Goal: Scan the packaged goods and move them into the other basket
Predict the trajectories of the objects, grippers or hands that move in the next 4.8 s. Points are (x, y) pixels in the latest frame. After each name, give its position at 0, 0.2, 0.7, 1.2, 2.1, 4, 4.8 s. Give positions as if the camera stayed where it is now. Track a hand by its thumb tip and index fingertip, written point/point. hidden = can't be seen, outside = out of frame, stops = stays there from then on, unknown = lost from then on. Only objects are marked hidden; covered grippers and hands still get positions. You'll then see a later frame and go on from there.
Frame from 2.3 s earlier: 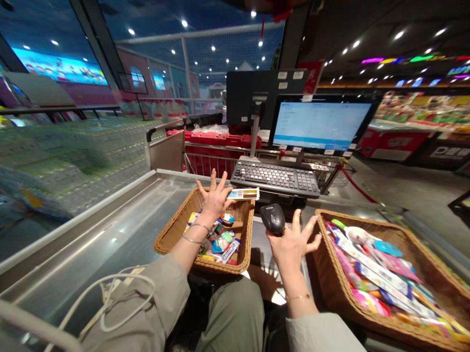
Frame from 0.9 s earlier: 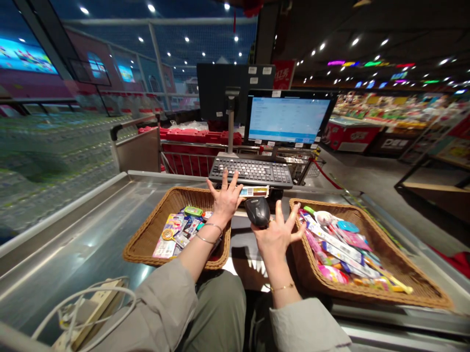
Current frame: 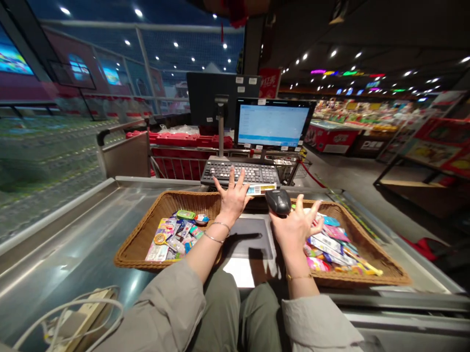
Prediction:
black handheld barcode scanner: (278, 202) (318, 200) (367, 215) (375, 222) (265, 194) (218, 213) (223, 212)
slim white, blue and gold packet: (262, 189) (286, 197) (327, 216) (337, 219) (337, 237) hidden hidden
left hand: (252, 197)/(251, 186) (273, 201)/(273, 191) (308, 216)/(309, 210) (325, 221)/(321, 204) (235, 206)/(229, 190) (193, 219)/(194, 224) (180, 232)/(185, 222)
right hand: (274, 208)/(282, 207) (312, 204)/(332, 201) (356, 219)/(383, 221) (364, 225)/(384, 229) (261, 200)/(275, 194) (217, 219)/(222, 219) (223, 219)/(227, 217)

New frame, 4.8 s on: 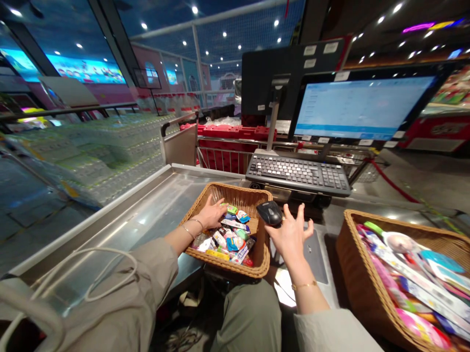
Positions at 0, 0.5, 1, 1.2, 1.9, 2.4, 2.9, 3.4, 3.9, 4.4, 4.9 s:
black handheld barcode scanner: (269, 213) (269, 214) (264, 214) (261, 213) (256, 213) (257, 212) (258, 214) (288, 214) (367, 226) outside outside
white stick pack with purple end: (231, 224) (236, 225) (236, 211) (240, 204) (245, 196) (246, 196) (248, 196) (274, 195) (339, 199) (421, 234) (467, 261)
left hand: (221, 223)/(226, 215) (230, 227)/(227, 223) (229, 210)/(229, 209) (230, 205)/(232, 203) (234, 199)/(236, 196) (234, 199)/(237, 195) (238, 199)/(239, 194) (262, 198)/(262, 194) (320, 203)/(320, 199) (389, 223)/(386, 225) (450, 251)/(444, 236)
right hand: (269, 221)/(273, 220) (269, 222)/(273, 221) (264, 222)/(268, 221) (261, 221)/(265, 218) (256, 222)/(259, 214) (259, 221)/(259, 213) (260, 224)/(263, 212) (289, 225)/(294, 216) (359, 234)/(370, 232) outside outside

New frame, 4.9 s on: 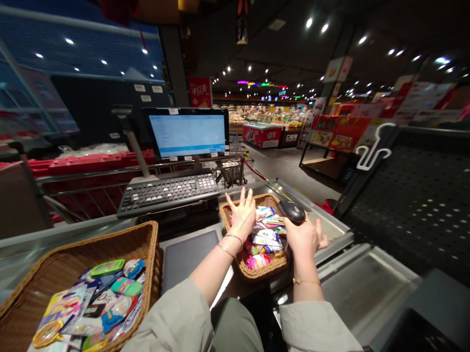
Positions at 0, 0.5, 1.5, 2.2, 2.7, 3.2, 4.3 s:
black handheld barcode scanner: (292, 211) (253, 220) (161, 241) (160, 249) (160, 249) (162, 248) (154, 254)
white and orange candy egg: (134, 268) (134, 268) (134, 268) (138, 269) (140, 269) (133, 274) (123, 252)
left hand: (259, 211)/(257, 203) (205, 219)/(207, 207) (114, 277)/(124, 261) (147, 270)/(151, 271) (136, 279)/(144, 262) (132, 282)/(133, 272) (111, 267)/(120, 245)

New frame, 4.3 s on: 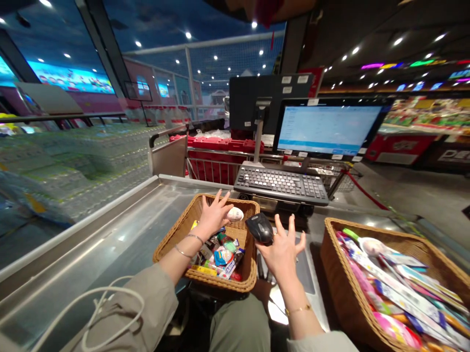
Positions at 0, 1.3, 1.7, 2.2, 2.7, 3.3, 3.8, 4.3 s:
black handheld barcode scanner: (260, 229) (254, 232) (254, 232) (256, 231) (269, 228) (322, 238) (412, 259) outside
white and orange candy egg: (235, 213) (241, 213) (241, 212) (242, 213) (248, 211) (289, 216) (333, 227) (379, 250)
left hand: (226, 220)/(234, 207) (232, 219)/(239, 204) (232, 219)/(239, 204) (235, 220)/(240, 205) (242, 219)/(247, 204) (286, 224)/(288, 208) (336, 240)/(335, 220) (390, 268)/(384, 248)
right hand: (260, 236)/(263, 234) (256, 239)/(258, 235) (256, 239)/(257, 234) (258, 239)/(262, 233) (270, 238)/(274, 230) (318, 246)/(323, 247) (396, 261)/(429, 262) (466, 293)/outside

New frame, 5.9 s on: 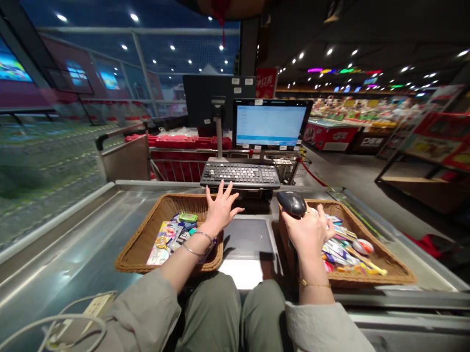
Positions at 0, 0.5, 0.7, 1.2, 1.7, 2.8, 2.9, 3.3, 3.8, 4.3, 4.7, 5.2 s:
black handheld barcode scanner: (292, 203) (253, 205) (248, 208) (244, 214) (244, 214) (245, 215) (245, 214) (244, 215) (243, 214) (239, 214) (236, 215) (236, 216)
green and pink candy tube: (201, 236) (201, 236) (201, 236) (201, 236) (201, 236) (193, 229) (193, 229) (200, 218) (205, 206) (222, 202) stops
left hand: (241, 208)/(239, 196) (204, 218)/(209, 209) (198, 225)/(206, 218) (198, 240)/(208, 241) (204, 238)/(212, 232) (184, 233)/(192, 227) (184, 232)/(192, 226) (192, 222)/(196, 217) (198, 211)/(200, 204) (216, 207)/(218, 199) (219, 207)/(221, 199) (220, 208)/(222, 199)
right hand: (285, 209)/(296, 207) (251, 212)/(259, 206) (246, 214)/(253, 210) (241, 220)/(247, 216) (241, 220)/(248, 216) (242, 221)/(250, 215) (242, 221)/(250, 215) (242, 220)/(248, 217) (241, 220)/(246, 218) (239, 221)/(242, 218) (236, 223)/(239, 219) (236, 223)/(238, 219)

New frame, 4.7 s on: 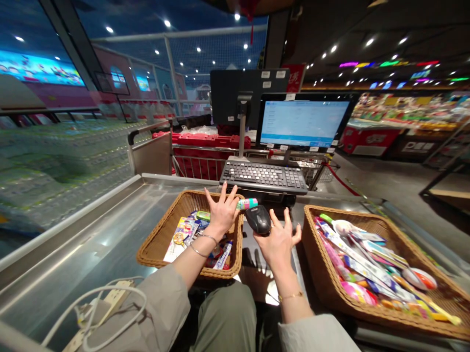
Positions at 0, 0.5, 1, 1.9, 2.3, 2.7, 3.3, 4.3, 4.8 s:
black handheld barcode scanner: (258, 219) (257, 219) (256, 219) (268, 217) (295, 219) (341, 226) (427, 255) (460, 276) (386, 239)
green and pink candy tube: (247, 204) (247, 204) (247, 204) (254, 202) (276, 202) (309, 209) (360, 236) (399, 273) (399, 273)
left hand: (239, 208)/(242, 200) (239, 209)/(242, 200) (239, 209)/(242, 201) (245, 206)/(247, 198) (264, 206)/(268, 197) (296, 212)/(298, 202) (340, 230)/(343, 226) (366, 253)/(374, 238) (311, 238)/(317, 220)
right hand: (257, 227)/(261, 223) (257, 228)/(259, 224) (256, 228)/(258, 224) (269, 228)/(272, 223) (293, 229)/(300, 220) (332, 229)/(353, 224) (407, 256)/(420, 264) (434, 273)/(445, 286) (373, 245)/(387, 248)

